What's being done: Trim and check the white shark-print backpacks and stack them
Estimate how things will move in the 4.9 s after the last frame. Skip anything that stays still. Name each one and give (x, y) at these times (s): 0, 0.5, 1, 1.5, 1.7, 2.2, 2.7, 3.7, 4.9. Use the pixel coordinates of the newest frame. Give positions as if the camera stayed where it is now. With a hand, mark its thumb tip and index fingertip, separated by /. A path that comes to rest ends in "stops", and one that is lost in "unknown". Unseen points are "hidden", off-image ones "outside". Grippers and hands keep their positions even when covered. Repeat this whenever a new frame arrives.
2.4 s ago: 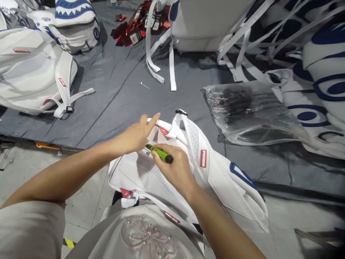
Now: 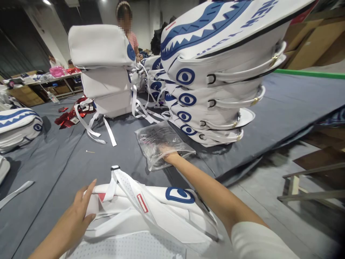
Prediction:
white shark-print backpack: (146, 223) (126, 223) (132, 224) outside outside outside (130, 256) outside hidden
green and black trimming tool: hidden hidden (167, 166) (141, 238) outside (108, 247) (109, 222) (124, 221) (143, 219)
black card tag: hidden hidden hidden (107, 248) (93, 258) outside (100, 225) hidden hidden
left hand: (89, 208)/(92, 182) (88, 218)/(94, 182) (95, 216)/(94, 182) (100, 248)/(98, 257) outside outside (79, 255)/(68, 232) (78, 252)/(75, 229) unknown
right hand: (159, 153)/(156, 148) (153, 151)/(152, 152) (168, 166)/(165, 168) (130, 223)/(116, 215) (111, 251)/(106, 249) (89, 257)/outside (112, 222)/(108, 225) (132, 224)/(132, 226) (136, 228)/(132, 217)

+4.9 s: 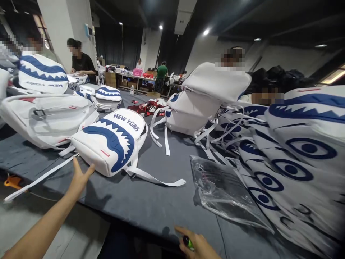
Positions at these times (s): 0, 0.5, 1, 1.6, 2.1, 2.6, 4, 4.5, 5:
white shark-print backpack: (310, 126) (310, 126) (310, 126) outside (246, 174) (142, 209) (140, 200) (141, 199) (135, 195)
green and black trimming tool: (188, 243) (206, 231) (224, 220) hidden hidden hidden outside outside (200, 223)

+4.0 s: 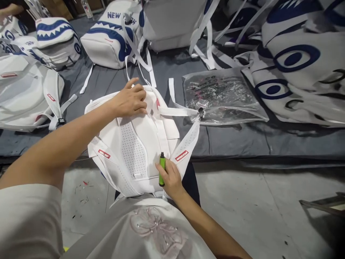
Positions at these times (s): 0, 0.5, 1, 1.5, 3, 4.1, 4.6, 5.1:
white shark-print backpack: (135, 140) (136, 139) (131, 138) (131, 139) (134, 150) (170, 161) (170, 158) (170, 163)
green and black trimming tool: (162, 170) (174, 166) (178, 138) (176, 135) (176, 135) (158, 168) (162, 160) (173, 143)
left hand: (151, 114)/(143, 113) (152, 120)/(143, 111) (156, 136)/(151, 133) (154, 135)/(152, 135) (149, 136)/(144, 134) (145, 135)/(149, 113) (149, 142)/(156, 113) (153, 136)/(151, 112)
right hand: (163, 170)/(154, 164) (166, 163)/(166, 155) (164, 133)/(168, 135) (164, 130)/(167, 134) (164, 135)/(165, 139) (151, 162)/(147, 160) (157, 157)/(152, 156) (161, 143)/(164, 130)

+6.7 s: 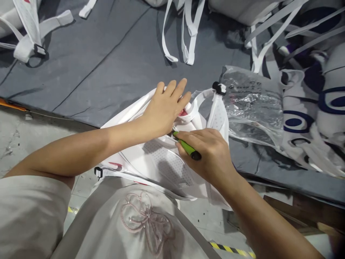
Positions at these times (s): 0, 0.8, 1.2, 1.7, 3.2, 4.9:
white shark-print backpack: (164, 155) (168, 153) (179, 157) (183, 161) (182, 155) (181, 159)
green and black trimming tool: (187, 146) (188, 144) (178, 141) (175, 139) (169, 134) hidden
left hand: (171, 120)/(188, 93) (171, 123)/(192, 93) (160, 125)/(185, 82) (152, 119)/(183, 85) (146, 112)/(180, 86) (147, 109)/(174, 86)
right hand: (181, 143)/(174, 140) (181, 141)/(176, 137) (173, 140)/(169, 133) (167, 136)/(165, 129) (158, 127)/(157, 127) unknown

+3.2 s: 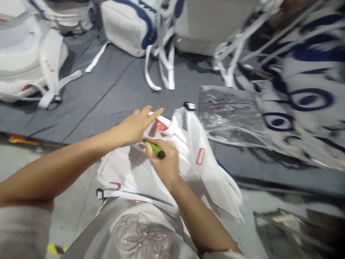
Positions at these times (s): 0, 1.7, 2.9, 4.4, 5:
white shark-print backpack: (170, 165) (155, 167) (160, 172) (191, 162) hidden
green and black trimming tool: (155, 149) hidden (159, 148) (206, 213) hidden
left hand: (135, 133)/(158, 110) (136, 131)/(154, 110) (138, 154)/(140, 148) (125, 190)/(117, 179) unknown

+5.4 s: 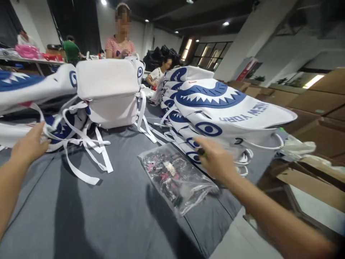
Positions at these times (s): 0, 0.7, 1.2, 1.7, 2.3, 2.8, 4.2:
white shark-print backpack: (229, 112) hidden hidden outside outside outside outside
green and black trimming tool: (201, 152) hidden hidden hidden outside outside outside
left hand: (48, 138)/(36, 121) outside/(153, 243) unknown

